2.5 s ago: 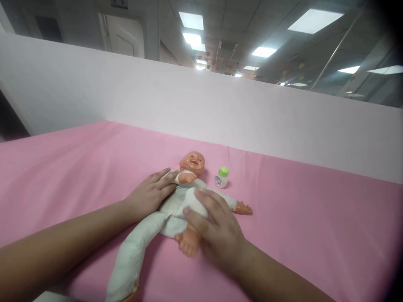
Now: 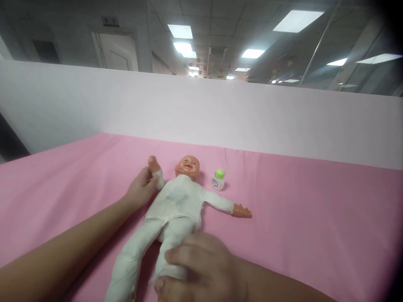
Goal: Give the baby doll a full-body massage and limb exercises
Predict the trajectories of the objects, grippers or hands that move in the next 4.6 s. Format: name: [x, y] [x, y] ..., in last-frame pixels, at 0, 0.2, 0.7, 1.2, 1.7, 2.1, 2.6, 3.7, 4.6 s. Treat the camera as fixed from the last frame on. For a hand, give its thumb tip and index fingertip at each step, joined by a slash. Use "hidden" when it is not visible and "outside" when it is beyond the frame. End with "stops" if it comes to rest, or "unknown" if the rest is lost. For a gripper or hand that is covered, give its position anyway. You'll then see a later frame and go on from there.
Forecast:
right hand: outside/[160, 283] [192, 226]/[183, 218] [184, 248]/[178, 230] outside/[159, 290] [193, 211]/[185, 199] [179, 269]/[172, 254] [161, 301]/[153, 277] outside/[149, 296] outside

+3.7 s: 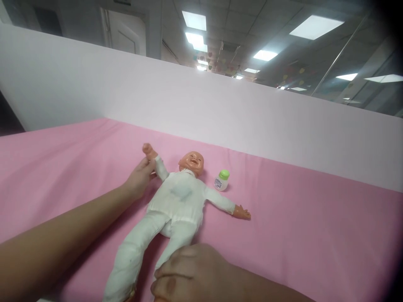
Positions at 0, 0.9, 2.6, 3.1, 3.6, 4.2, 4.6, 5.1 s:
baby doll in white outfit: [178, 197] [180, 199] [166, 207] [172, 200] [185, 203] [189, 203] [192, 205] [182, 189]
right hand: outside/[152, 294] outside [207, 212]/[213, 179] [211, 208]/[213, 184] [210, 210]/[210, 199] [217, 204]/[213, 192] [215, 204]/[212, 190] [199, 210]/[198, 193]

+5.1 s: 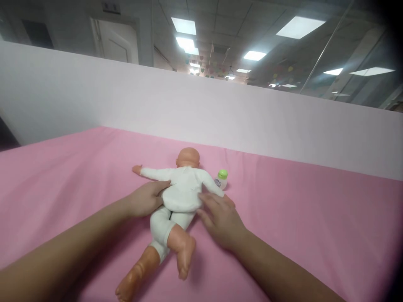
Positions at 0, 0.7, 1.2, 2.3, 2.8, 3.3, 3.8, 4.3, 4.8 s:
baby doll in white outfit: [183, 191] [189, 189] [188, 195] [192, 203] [191, 202] [190, 207] [189, 208] [190, 216] [190, 216]
left hand: [170, 199]/[177, 188] [164, 213]/[180, 181] [185, 220]/[188, 191] [193, 218]/[192, 188] [186, 220]/[190, 209] [181, 223]/[185, 222] [180, 209]/[190, 202] [182, 210]/[188, 205] [186, 214]/[194, 193]
right hand: [201, 210]/[199, 193] [200, 226]/[202, 188] [200, 220]/[199, 213] [191, 219]/[198, 187] [195, 224]/[193, 204] [194, 230]/[191, 219] [197, 222]/[192, 204] [201, 211]/[196, 208] [200, 212]/[195, 196]

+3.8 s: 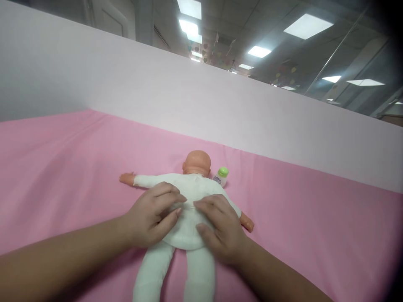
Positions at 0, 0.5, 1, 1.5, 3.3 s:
baby doll in white outfit: [188, 211] [189, 219] [189, 218] [189, 217] [193, 232]
left hand: [178, 212]/[189, 203] [181, 212]/[187, 207] [184, 216]/[194, 193] [186, 217]/[191, 188] [206, 259]/[218, 211]
right hand: [197, 226]/[192, 206] [201, 214]/[195, 210] [199, 214]/[195, 196] [197, 215]/[198, 189] [207, 204]/[184, 207]

